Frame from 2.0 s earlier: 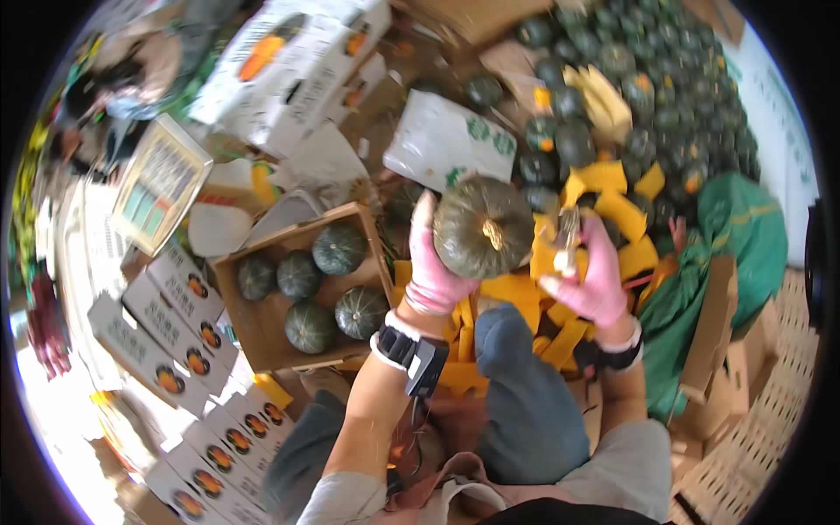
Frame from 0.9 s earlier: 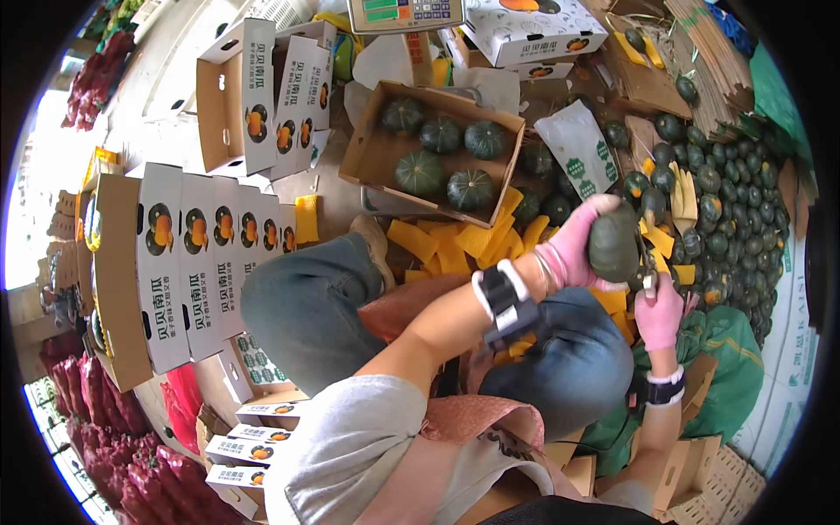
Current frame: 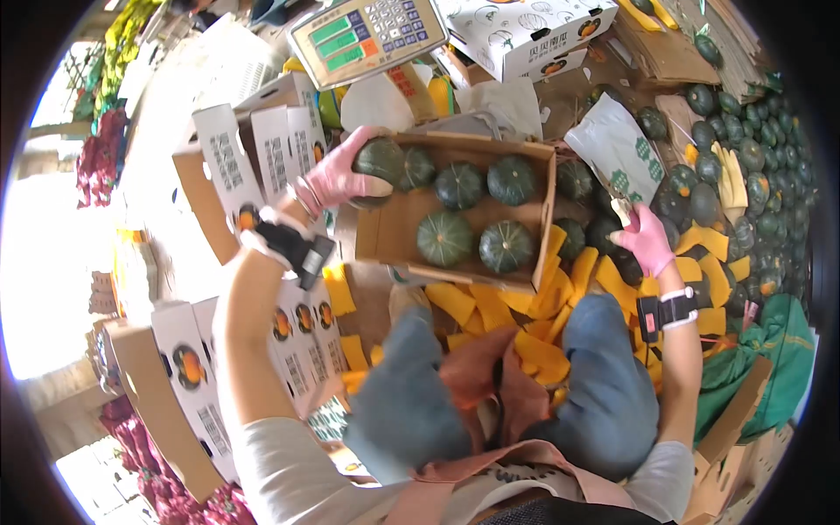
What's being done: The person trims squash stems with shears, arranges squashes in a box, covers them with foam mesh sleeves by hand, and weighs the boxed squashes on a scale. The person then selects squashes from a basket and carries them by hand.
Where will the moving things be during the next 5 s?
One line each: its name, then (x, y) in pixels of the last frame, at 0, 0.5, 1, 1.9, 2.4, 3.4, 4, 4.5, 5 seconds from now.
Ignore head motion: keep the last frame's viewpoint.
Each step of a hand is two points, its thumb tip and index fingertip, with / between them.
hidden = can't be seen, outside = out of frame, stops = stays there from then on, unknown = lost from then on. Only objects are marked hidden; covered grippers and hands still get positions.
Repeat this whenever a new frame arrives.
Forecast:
green squash: (378, 165) (415, 140) (409, 186) (397, 187) stops
pruning shears: (622, 213) (576, 208) (569, 195) (669, 213) (646, 217) hidden (648, 211) stops
yellow foam mesh sleeve: hidden hidden hidden hidden hidden (569, 249) (429, 193) (443, 252) (449, 264)
left hand: (385, 195)/(390, 136) (411, 151)/(420, 110) (414, 191)/(419, 159) (375, 247)/(365, 253) (445, 258)/(454, 235) (470, 320)/(475, 301) (446, 238)/(430, 230) (437, 260)/(442, 252) (449, 293)/(453, 279)
right hand: (616, 240)/(624, 216) (560, 235)/(559, 201) (556, 233)/(552, 196) (656, 224)/(681, 221) (636, 230)/(644, 213) (586, 250)/(587, 222) (468, 205)/(477, 182) (484, 257)/(473, 245) (484, 253)/(468, 247)

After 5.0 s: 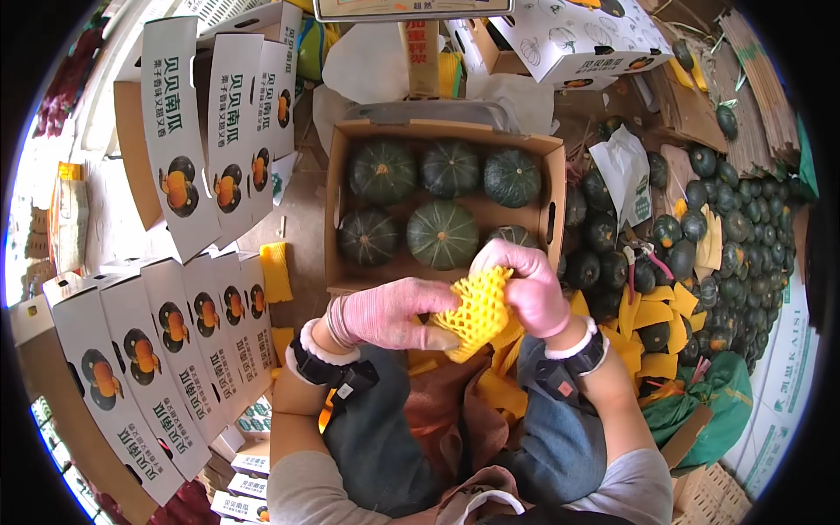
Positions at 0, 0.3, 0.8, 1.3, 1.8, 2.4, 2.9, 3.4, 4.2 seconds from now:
green squash: (450, 169) (450, 169) (450, 169) (445, 236) (446, 240) (452, 173) (439, 175) (452, 178) (452, 178)
yellow foam mesh sleeve: (475, 312) (453, 274) (448, 181) (446, 225) (444, 235) (438, 166) (435, 173) (452, 179) (452, 179)
yellow foam mesh sleeve: (276, 272) (276, 272) (276, 272) (276, 272) (276, 272) (276, 272) (274, 259) (364, 270) (482, 270)
left hand: (452, 336)/(457, 316) (429, 238)/(446, 243) (432, 144)/(439, 137) (412, 195)/(408, 194) (424, 229)/(429, 202) (384, 212)/(384, 179) (289, 267)/(271, 268) (341, 281)/(334, 266) (442, 275)/(447, 258)
right hand: (496, 288)/(480, 278) (507, 239)/(475, 239) (468, 170)/(463, 165) (473, 194)/(474, 197) (483, 230)/(467, 210) (429, 202)/(468, 133) (437, 203)/(434, 148) (381, 300)/(405, 267) (500, 285)/(486, 261)

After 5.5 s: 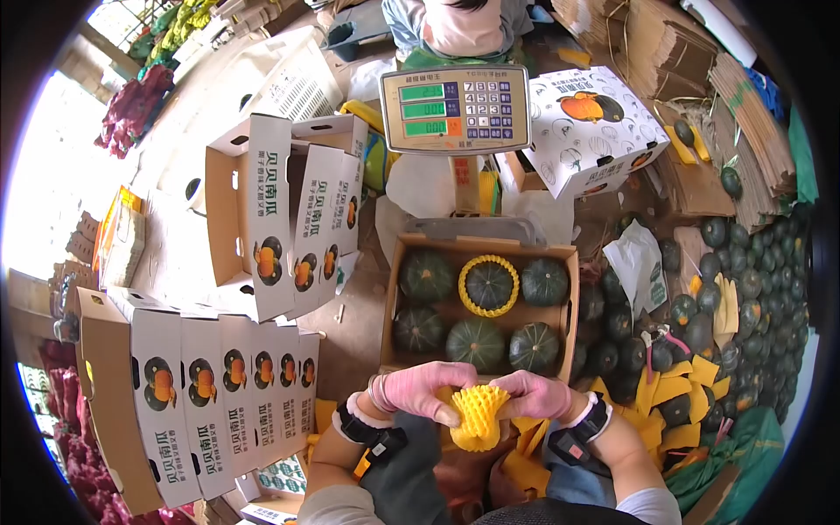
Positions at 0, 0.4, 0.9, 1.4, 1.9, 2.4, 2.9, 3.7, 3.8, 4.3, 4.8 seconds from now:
striped green squash: (475, 344) (475, 344) (475, 344) (486, 316) (495, 287) (498, 287) (494, 281) (484, 341) (480, 352) (471, 330) (471, 330)
yellow foam mesh sleeve: (478, 415) (490, 414) (483, 357) (485, 345) (495, 279) (497, 285) (491, 285) (479, 350) (475, 364) (476, 334) (476, 334)
left hand: (453, 425)/(476, 402) (453, 396)/(472, 404) (470, 329)/(464, 322) (469, 321)/(466, 315) (466, 260)/(462, 256) (465, 259)/(457, 250) (488, 310)/(472, 254) (457, 380)/(476, 295) (452, 385)/(476, 314) (448, 393)/(469, 373) (527, 401)/(536, 393)
right hand: (498, 417)/(473, 405) (533, 397)/(516, 394) (500, 344)/(489, 343) (508, 331)/(500, 322) (521, 257)/(526, 254) (528, 255)/(542, 256) (524, 281)/(515, 256) (523, 346)/(522, 316) (517, 360)/(518, 332) (535, 363)/(525, 354) (530, 351)/(527, 309)

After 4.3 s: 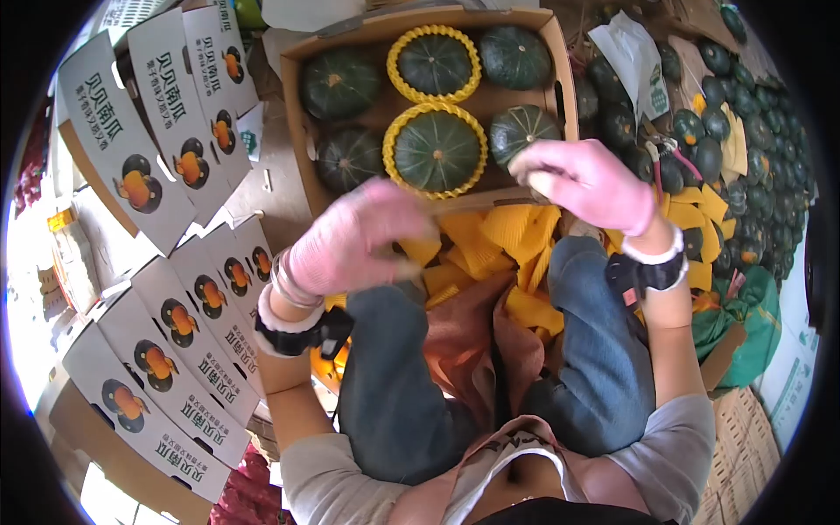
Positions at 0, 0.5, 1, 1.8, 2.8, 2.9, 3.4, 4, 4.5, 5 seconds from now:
green squash: (524, 136) (508, 145) (403, 75) (347, 92) (347, 92) (347, 92) (402, 168) (432, 150) (423, 149) (513, 111)
yellow foam mesh sleeve: hidden (529, 239) (438, 295) (344, 210) (351, 204) (352, 151) (400, 176) (427, 148) (419, 149) (497, 109)
left hand: (412, 255)/(435, 220) (520, 226)/(528, 215) (452, 281)/(448, 254) (350, 218)/(373, 195) (344, 197)/(367, 178) (355, 161)/(358, 155) (384, 148)/(377, 138) (381, 123)/(377, 115) (393, 152)/(396, 118) (462, 164)/(469, 121)
right hand: (531, 188)/(513, 176) (516, 167)/(500, 108) (435, 125)/(402, 105) (450, 177)/(425, 154) (446, 153)/(420, 130) (406, 89)/(399, 73) (458, 133)/(462, 115) (467, 91)/(469, 98) (490, 137)/(472, 110) (511, 156)/(535, 63)

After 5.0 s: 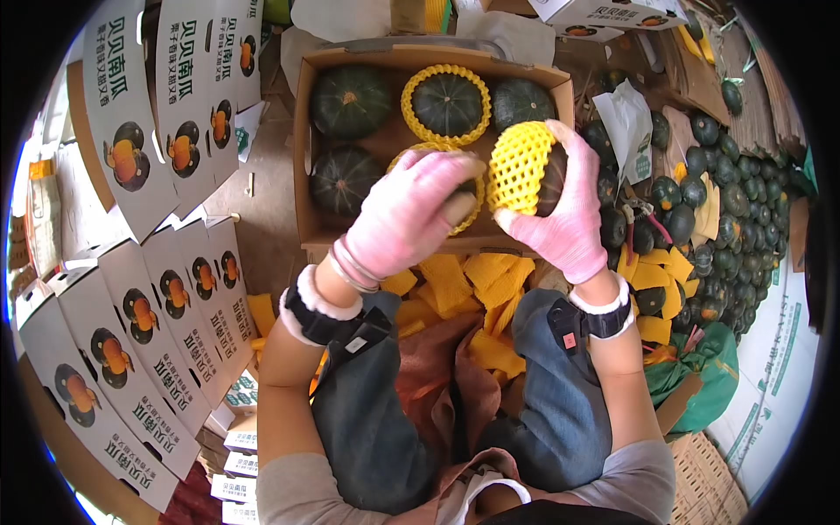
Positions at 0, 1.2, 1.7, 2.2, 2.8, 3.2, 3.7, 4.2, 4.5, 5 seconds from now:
green squash: (522, 104) (520, 107) (503, 205) (508, 193) (508, 193) (508, 193) (508, 193) (508, 193) (439, 193) (429, 206)
green squash: (535, 172) (528, 189) stops
yellow foam mesh sleeve: (522, 168) (528, 188) stops
yellow foam mesh sleeve: hidden (415, 270) (421, 239) (523, 195) (508, 268) (500, 269) (479, 340) (489, 235) (431, 220) (433, 201)
left hand: (464, 208)/(478, 168) (405, 282)/(395, 273) (407, 295)/(390, 292) (503, 243)/(509, 217) (489, 285)/(493, 258) (493, 294)/(480, 260) (456, 330)/(468, 318) (463, 219)/(456, 199) (400, 207)/(396, 189) (384, 165)/(381, 164)
right hand: (511, 208)/(552, 125) (508, 132)/(506, 80) (509, 254)/(524, 194) (526, 210)/(559, 171) (528, 279)/(514, 261) (496, 261)/(502, 235) (523, 372)/(496, 355) (535, 220)/(529, 209) (471, 206)/(473, 186) (463, 146)/(470, 145)

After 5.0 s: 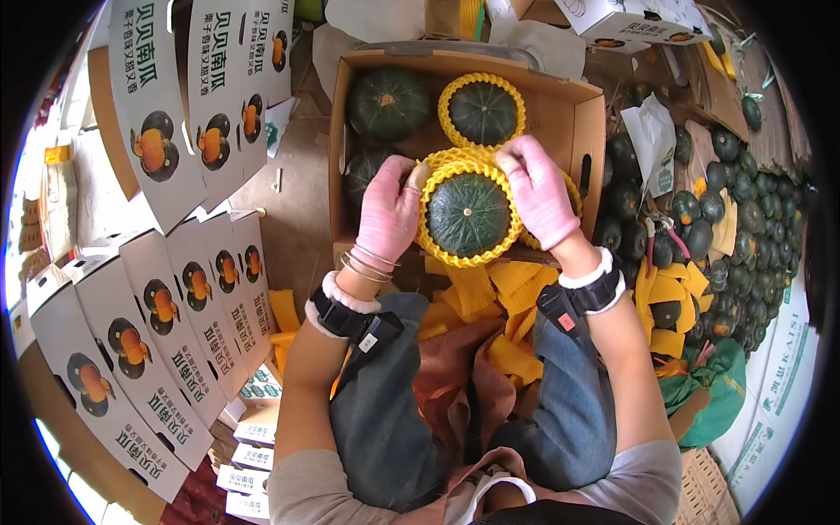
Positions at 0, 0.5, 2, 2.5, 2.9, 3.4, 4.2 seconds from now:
green squash: (387, 104) (387, 104) (401, 96) (546, 111) stops
green squash: (469, 214) (472, 214) (605, 139) stops
yellow foam mesh sleeve: (467, 207) (468, 214) (606, 141) stops
yellow foam mesh sleeve: hidden hidden (502, 282) (596, 296) (598, 223) (567, 211) (585, 276)
left hand: (423, 169)/(419, 168) (431, 206)/(436, 171) (410, 131)/(416, 64) (556, 176)/(553, 163) (596, 280)/(569, 244) (549, 241)/(538, 215) (560, 284)/(582, 264)
right hand: (500, 155)/(506, 154) (514, 220)/(508, 184) (513, 274)/(507, 258) (593, 325)/(607, 307) (600, 335)/(596, 246) (576, 237)/(605, 203) (568, 260)/(576, 244)

